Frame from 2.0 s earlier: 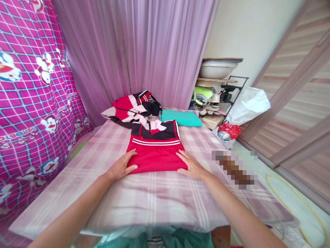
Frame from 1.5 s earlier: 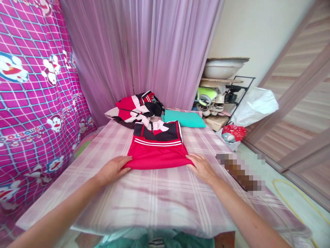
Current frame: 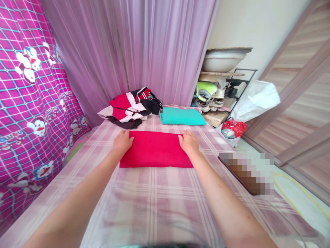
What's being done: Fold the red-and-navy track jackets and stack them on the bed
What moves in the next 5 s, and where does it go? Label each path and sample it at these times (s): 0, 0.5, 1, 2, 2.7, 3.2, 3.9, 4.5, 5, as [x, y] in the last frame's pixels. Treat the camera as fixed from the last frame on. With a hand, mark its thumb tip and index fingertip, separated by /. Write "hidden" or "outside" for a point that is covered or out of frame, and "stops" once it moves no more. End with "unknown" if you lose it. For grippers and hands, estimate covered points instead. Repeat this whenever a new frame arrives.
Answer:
left hand: [135, 137]/[131, 131] [149, 140]/[147, 135] [140, 141]/[137, 135] [149, 152]/[147, 144] [136, 154]/[134, 147] [130, 156]/[127, 151] stops
right hand: [178, 136]/[179, 132] [156, 141]/[160, 135] [170, 141]/[174, 137] [167, 154]/[167, 147] [183, 153]/[183, 147] stops

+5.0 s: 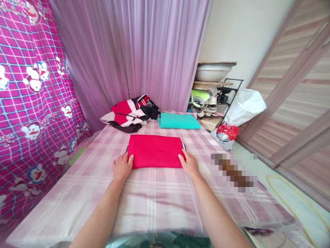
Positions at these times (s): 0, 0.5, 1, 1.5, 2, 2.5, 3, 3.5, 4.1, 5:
left hand: [131, 157]/[129, 153] [142, 138]/[141, 134] [142, 141]/[141, 138] [143, 143]/[141, 139] [139, 145]/[138, 140] [138, 142]/[137, 139] [144, 140]/[144, 137] [147, 148]/[146, 142] [133, 149]/[134, 145] [128, 152]/[128, 153]
right hand: [181, 155]/[181, 149] [159, 135]/[159, 131] [151, 140]/[153, 137] [167, 142]/[169, 140] [165, 142]/[168, 139] [165, 143]/[167, 139] [163, 145]/[162, 140] [171, 153]/[170, 147] [177, 153]/[174, 149] [183, 152]/[184, 154]

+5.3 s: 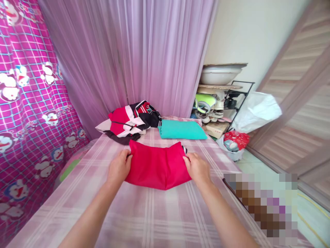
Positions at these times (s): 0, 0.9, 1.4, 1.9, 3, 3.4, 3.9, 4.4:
red-and-navy track jacket: [157, 165] [181, 125] [184, 125] stops
red-and-navy track jacket with blue badge: [127, 120] [127, 120] [127, 120] [127, 120] [130, 119] [137, 135] [150, 155] [152, 160]
left hand: [130, 156]/[131, 155] [159, 135]/[158, 131] [149, 143]/[149, 140] [147, 142]/[148, 140] [124, 129]/[124, 130] [150, 155]/[147, 160] [164, 172]/[163, 175] [117, 151]/[121, 145]
right hand: [185, 157]/[185, 158] [192, 128]/[193, 124] [176, 133]/[173, 130] [174, 149]/[173, 143] [177, 150]/[173, 148] [178, 160]/[174, 158] [190, 163]/[187, 162] [173, 154]/[174, 159]

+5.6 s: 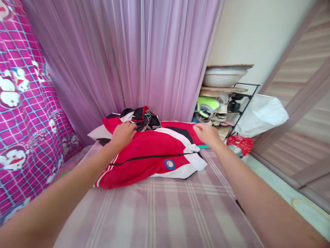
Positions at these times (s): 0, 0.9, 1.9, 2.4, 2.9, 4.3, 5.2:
red-and-navy track jacket with blue badge: [150, 156] [154, 164] [151, 154] [149, 161] [151, 163] [155, 174] [156, 169]
left hand: [135, 132]/[134, 130] [123, 171]/[126, 166] [120, 147]/[120, 145] [124, 167]/[122, 160] [124, 173]/[121, 159] [126, 153]/[126, 149] [120, 146]/[120, 146]
right hand: [194, 129]/[192, 130] [207, 164]/[203, 160] [196, 126]/[195, 122] [171, 167]/[177, 164] [201, 148]/[197, 147] [198, 164]/[198, 166] [190, 146]/[191, 146]

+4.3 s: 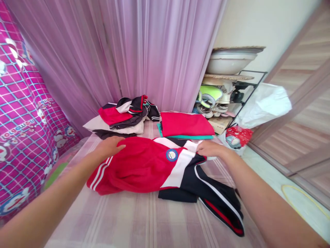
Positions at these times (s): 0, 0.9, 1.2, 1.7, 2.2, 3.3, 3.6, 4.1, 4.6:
red-and-navy track jacket with blue badge: [155, 165] [156, 160] [160, 143] [157, 149] [159, 153] [160, 166] stops
left hand: [124, 145]/[124, 140] [117, 137]/[118, 138] [118, 103]/[116, 100] [112, 162]/[108, 158] [110, 167]/[105, 170] [122, 184]/[122, 172] [122, 185]/[121, 172] [128, 184]/[126, 172] [152, 184]/[150, 172]
right hand: [198, 155]/[199, 157] [191, 137]/[192, 137] [192, 110]/[194, 103] [216, 174]/[214, 170] [217, 186]/[218, 187] [216, 168]/[213, 159] [168, 169]/[165, 158] [189, 159]/[188, 152] [191, 160]/[189, 154]

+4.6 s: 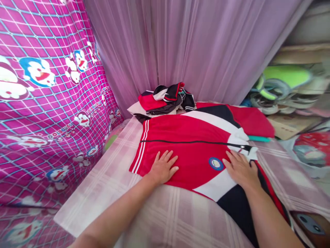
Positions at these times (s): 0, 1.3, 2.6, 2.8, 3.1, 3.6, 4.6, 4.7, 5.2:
red-and-navy track jacket with blue badge: [191, 150] [193, 154] [187, 155] [187, 155] [185, 156] [184, 164] [181, 155] [182, 155] [184, 155]
left hand: [178, 167]/[177, 157] [137, 149]/[139, 148] [134, 146]/[132, 146] [139, 152]/[136, 153] [136, 149]/[134, 153] [139, 145]/[134, 140] [145, 122]/[143, 122] [144, 123]/[142, 122] [156, 158]/[157, 148]
right hand: [225, 159]/[224, 152] [259, 149]/[257, 145] unknown

